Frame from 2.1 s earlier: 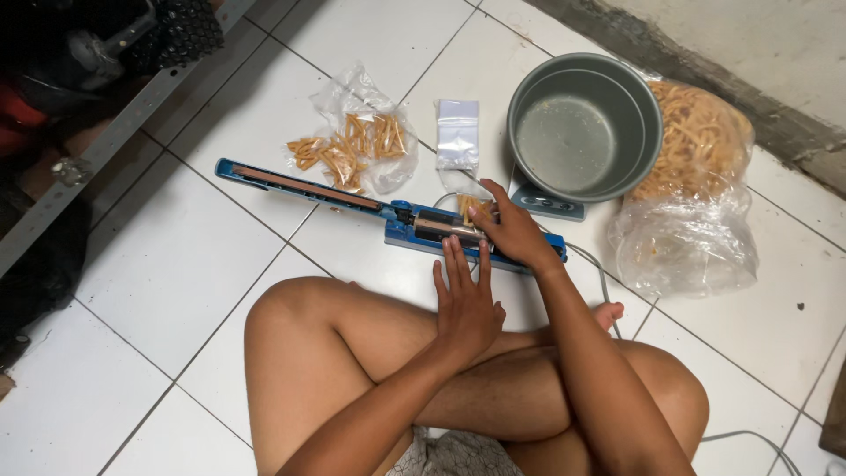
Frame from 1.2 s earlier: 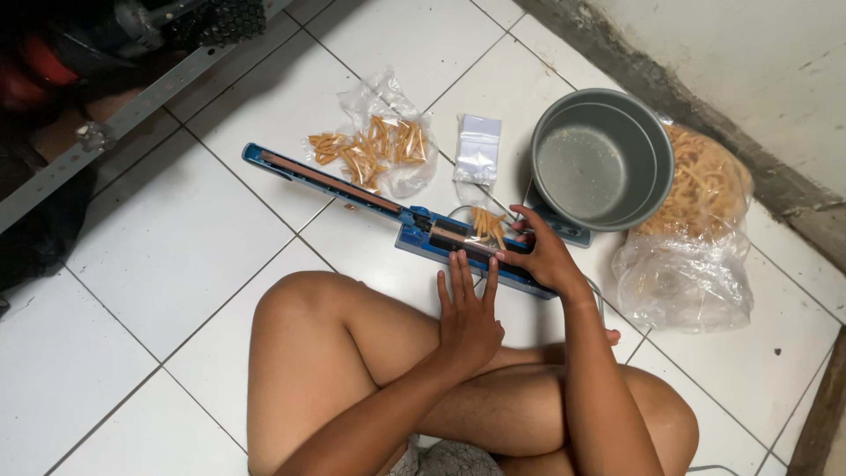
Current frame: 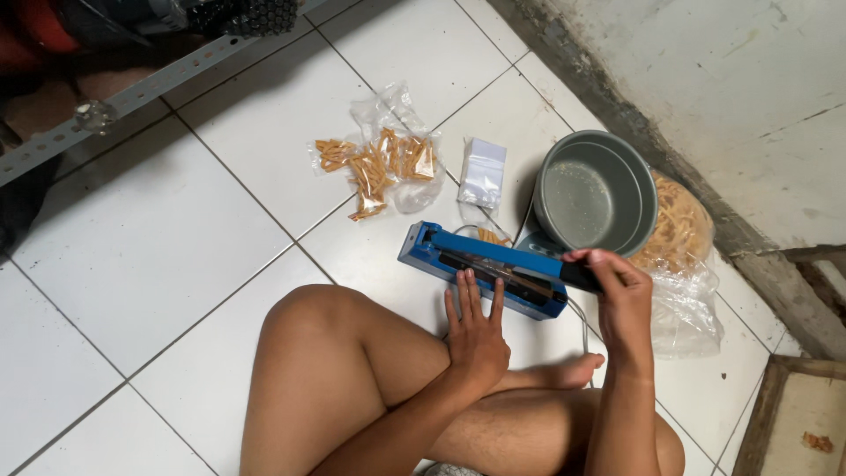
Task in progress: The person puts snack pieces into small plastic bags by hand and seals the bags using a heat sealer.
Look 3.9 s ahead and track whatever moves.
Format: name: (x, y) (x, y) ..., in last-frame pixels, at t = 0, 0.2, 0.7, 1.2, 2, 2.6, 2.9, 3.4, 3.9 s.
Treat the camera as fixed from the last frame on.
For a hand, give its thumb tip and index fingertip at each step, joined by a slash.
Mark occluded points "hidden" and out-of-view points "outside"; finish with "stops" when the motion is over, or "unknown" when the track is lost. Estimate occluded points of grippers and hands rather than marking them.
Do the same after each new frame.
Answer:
blue heat sealer: (482, 264) (480, 266) (474, 264) (470, 260) (471, 263) (477, 264) (489, 255) (418, 239) (451, 250)
small clear bag of snack sticks: (490, 241) (495, 243) (494, 245) (496, 243) (494, 244) (492, 245) (484, 260) (490, 243) (492, 246)
left hand: (501, 336)/(498, 279) (504, 339)/(500, 280) (482, 293)/(464, 276) (496, 294)/(492, 289) (489, 273)/(494, 287) (488, 275)/(494, 287) (490, 274)/(497, 287) (484, 308)/(492, 320) (486, 275)/(494, 285)
right hand: (592, 252)/(578, 253) (545, 268)/(534, 262) (540, 264)/(524, 265) (540, 260)/(527, 265) (540, 260)/(526, 265) (538, 262)/(532, 259) (577, 246)/(557, 222) (405, 230)/(406, 204) (496, 268)/(517, 218)

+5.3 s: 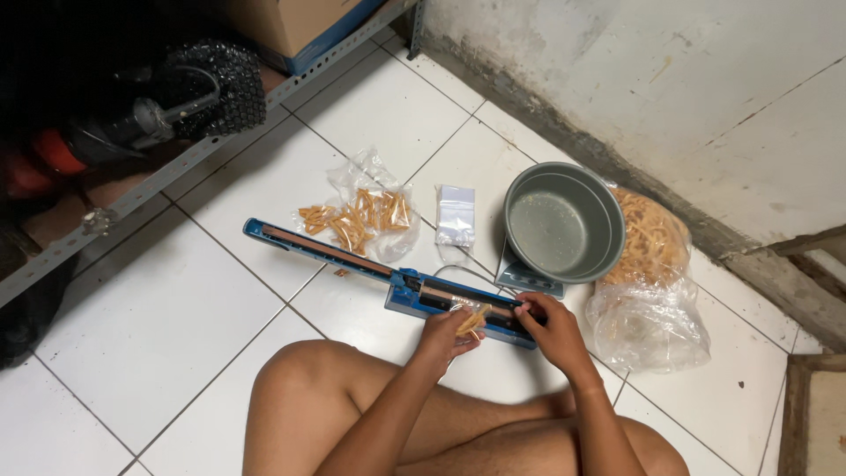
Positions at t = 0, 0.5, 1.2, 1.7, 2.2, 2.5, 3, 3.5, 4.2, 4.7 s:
blue heat sealer: (434, 295) (434, 295) (434, 295) (434, 295) (434, 295) (434, 295) (434, 295) (434, 295) (406, 288) (461, 301)
left hand: (471, 307)/(473, 315) (475, 294)/(476, 290) (497, 326)/(463, 274) (506, 335)/(474, 274) (497, 326)/(470, 308) (495, 323)/(467, 302) (480, 323)/(471, 324) (479, 312)/(472, 319) stops
right hand: (514, 312)/(516, 298) (507, 300)/(494, 318) (494, 297)/(479, 297) (497, 294)/(478, 299) (491, 304)/(477, 291) (494, 315)/(491, 278) (485, 302)/(484, 286) (483, 295)/(480, 288) (373, 264)/(383, 235) (538, 295)/(543, 284)

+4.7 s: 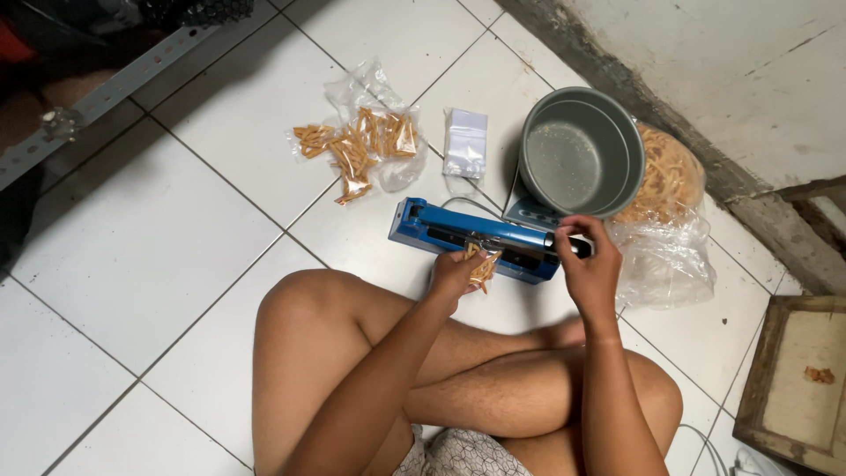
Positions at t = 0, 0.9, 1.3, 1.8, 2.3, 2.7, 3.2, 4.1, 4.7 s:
blue heat sealer: (473, 235) (471, 230) (467, 231) (467, 232) (466, 233) (467, 234) (485, 232) (436, 226) (436, 226)
right hand: (558, 232)/(565, 220) (536, 219)/(525, 225) (537, 223)/(525, 229) (538, 225)/(526, 229) (539, 225)/(527, 228) (538, 222)/(529, 224) (572, 225)/(571, 201) (480, 236)/(476, 218) (494, 238)/(497, 236)

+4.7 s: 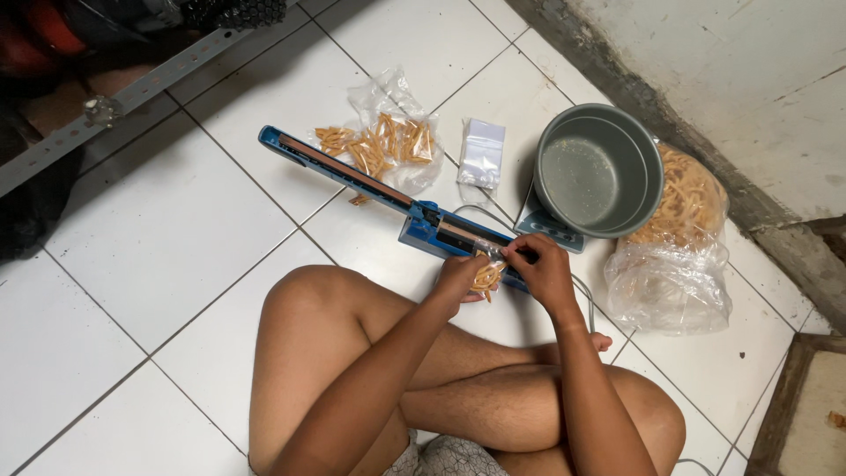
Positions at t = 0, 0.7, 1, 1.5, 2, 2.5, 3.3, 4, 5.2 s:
small clear bag of snack sticks: (486, 275) (488, 276) (489, 275) (492, 269) (491, 244) (484, 194) (374, 149) hidden hidden
left hand: (494, 258)/(490, 264) (493, 258)/(491, 263) (497, 259)/(493, 264) (492, 256)/(489, 260) (481, 234)/(484, 232) (473, 227)/(479, 227) (493, 249)/(500, 248) (572, 281)/(581, 278) (664, 281)/(644, 272)
right hand: (503, 250)/(506, 248) (471, 239)/(478, 219) (502, 255)/(508, 233) (512, 253)/(507, 241) (525, 228)/(512, 216) (488, 201)/(495, 195) (560, 235)/(565, 227) (649, 284)/(635, 294) (622, 281)/(609, 283)

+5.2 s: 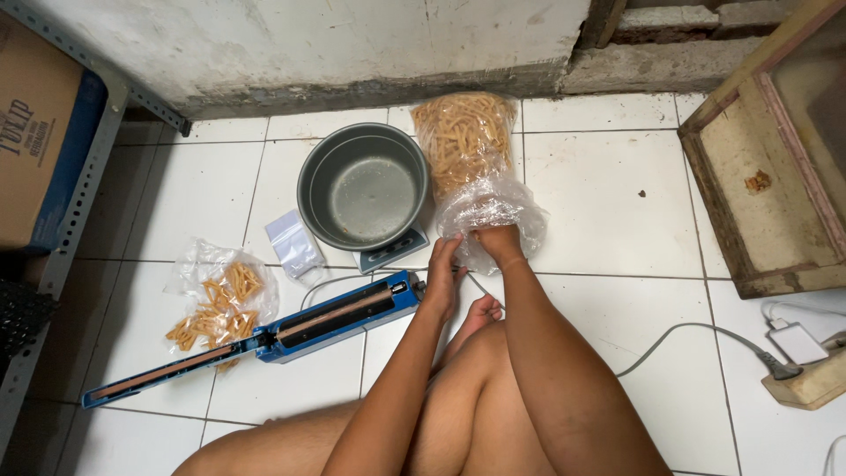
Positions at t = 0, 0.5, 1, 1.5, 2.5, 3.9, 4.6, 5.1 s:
handful of orange snack sticks: hidden hidden (484, 228) (456, 247) (351, 221) stops
left hand: (462, 232)/(460, 230) (470, 222)/(450, 221) (448, 235)/(461, 226) (411, 248)/(426, 236) (329, 293)/(336, 282) (287, 317)/(295, 306) (289, 312)/(297, 302) (291, 310)/(299, 301)
right hand: (475, 238)/(478, 244) (464, 232)/(468, 241) (476, 226)/(482, 236) (443, 245)/(444, 255) (345, 229)/(329, 207) (298, 290)/(289, 286) (310, 266)/(296, 266) (317, 265)/(295, 262)

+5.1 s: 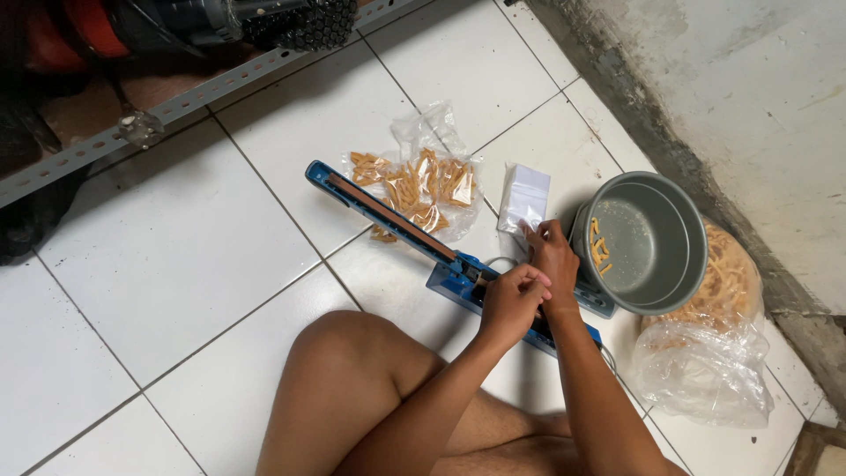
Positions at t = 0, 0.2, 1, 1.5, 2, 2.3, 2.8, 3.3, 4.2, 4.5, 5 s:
small empty clear plastic bag: (525, 201) (525, 202) (547, 251) (561, 278) (623, 292) (648, 279) (647, 279) (559, 300) (557, 321) (557, 318) (560, 337)
small empty clear plastic bag: hidden hidden (540, 252) (545, 286) (527, 265) (545, 215) (527, 206) (536, 206) stops
left hand: (540, 289)/(552, 288) (539, 288)/(550, 289) (535, 277)/(538, 284) (543, 274)/(547, 272) (528, 255)/(529, 250) (547, 202)/(552, 200) (523, 210)/(495, 200) (573, 283)/(566, 270) (566, 310)/(564, 310) (566, 308)/(564, 310) (558, 325)/(550, 328)
right hand: (535, 246)/(520, 224) (531, 242)/(520, 219) (565, 250)/(563, 247) (559, 308)/(569, 310) (653, 288)/(665, 298) (683, 285)/(682, 292) (688, 284)/(671, 285) (572, 310)/(574, 296) (569, 313)/(572, 303) (575, 311)/(579, 304) (579, 328)/(576, 332)

